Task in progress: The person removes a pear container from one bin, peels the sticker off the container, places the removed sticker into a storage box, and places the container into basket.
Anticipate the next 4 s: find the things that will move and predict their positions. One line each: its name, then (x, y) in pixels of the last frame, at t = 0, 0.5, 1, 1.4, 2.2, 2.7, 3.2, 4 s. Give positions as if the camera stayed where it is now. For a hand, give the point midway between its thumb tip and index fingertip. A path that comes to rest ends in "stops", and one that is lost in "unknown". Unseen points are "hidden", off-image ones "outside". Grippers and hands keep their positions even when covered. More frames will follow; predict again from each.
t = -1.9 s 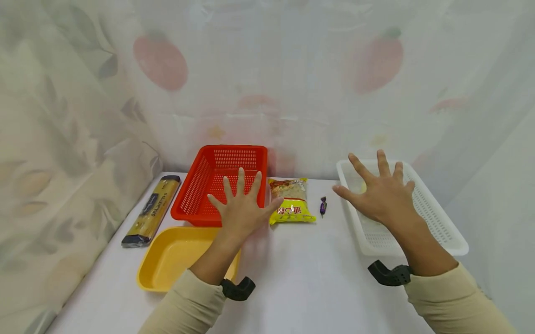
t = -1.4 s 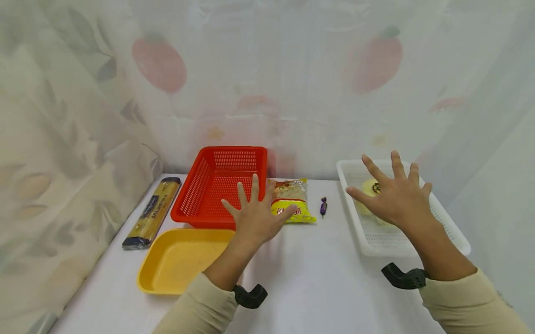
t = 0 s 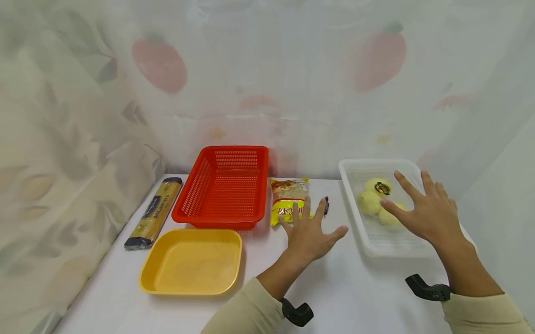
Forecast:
left hand: (330, 213) (347, 219) (359, 227) (366, 234) (368, 236) stops
right hand: (386, 188) (393, 190) (400, 190) (400, 191) (400, 188) (401, 187) (397, 191) (392, 201)

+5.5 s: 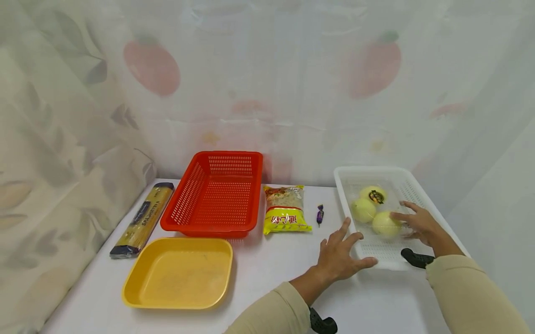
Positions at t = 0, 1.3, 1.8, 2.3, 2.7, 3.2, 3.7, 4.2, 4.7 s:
clear plastic container of pears: (376, 211) (375, 209) (376, 208) (378, 206) (382, 203) (388, 202) (394, 202) (397, 207) (393, 210)
round black and gold sticker: (376, 197) (375, 194) (375, 193) (378, 190) (382, 188) (390, 186) (395, 185) (398, 189) (395, 191)
left hand: (366, 250) (365, 250) (365, 250) (365, 250) (365, 250) (365, 249) (365, 249) (362, 239) (347, 208)
right hand: (392, 209) (393, 207) (394, 203) (398, 201) (404, 199) (415, 198) (422, 199) (429, 203) (427, 206)

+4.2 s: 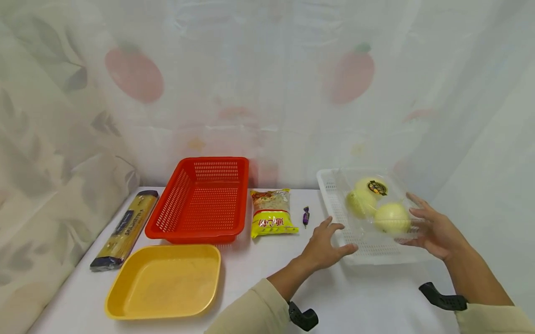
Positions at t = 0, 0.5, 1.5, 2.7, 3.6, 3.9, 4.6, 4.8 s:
clear plastic container of pears: (376, 205) (373, 208) (352, 218) (329, 232) (303, 249) (297, 254) (286, 268) (286, 269)
round black and gold sticker: (377, 187) (374, 189) (350, 197) (329, 214) (303, 232) (296, 237) (286, 252) (284, 253)
left hand: (346, 237) (331, 207) (328, 205) (303, 224) (281, 243) (274, 250) (264, 265) (264, 268)
right hand: (405, 200) (403, 202) (380, 212) (343, 225) (316, 244) (309, 250) (298, 263) (297, 265)

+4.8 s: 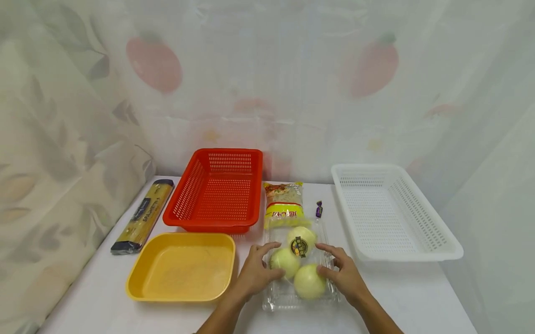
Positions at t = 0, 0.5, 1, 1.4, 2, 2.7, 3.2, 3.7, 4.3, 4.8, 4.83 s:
right hand: (311, 259) (310, 260) (313, 253) (313, 238) (300, 232) (289, 236) (288, 239) (287, 240) (288, 245) (291, 242) (291, 242)

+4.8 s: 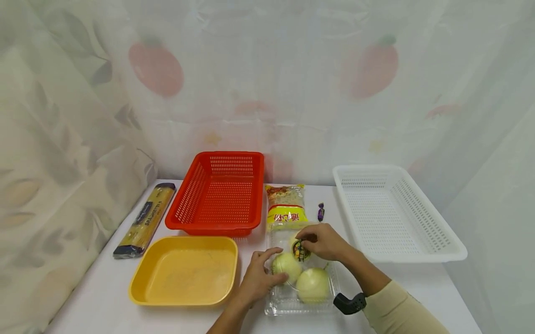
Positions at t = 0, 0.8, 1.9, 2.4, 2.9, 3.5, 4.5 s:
left hand: (280, 264) (279, 264) (269, 263) (242, 261) (208, 260) (172, 264) (144, 273)
right hand: (294, 244) (299, 242) (305, 251) stops

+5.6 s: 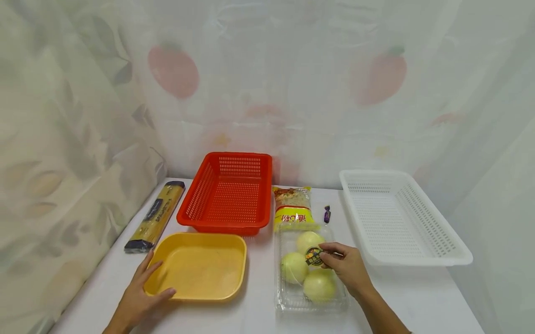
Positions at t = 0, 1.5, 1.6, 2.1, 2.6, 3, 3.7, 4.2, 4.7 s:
round black and gold sticker: (315, 256) (288, 235) (283, 235) (255, 233) (228, 237) (215, 237) (204, 247) (201, 254) (202, 262)
right hand: (314, 253) (288, 230) (283, 230) (254, 228) (226, 233) (212, 234) (201, 244) (200, 251) (198, 259)

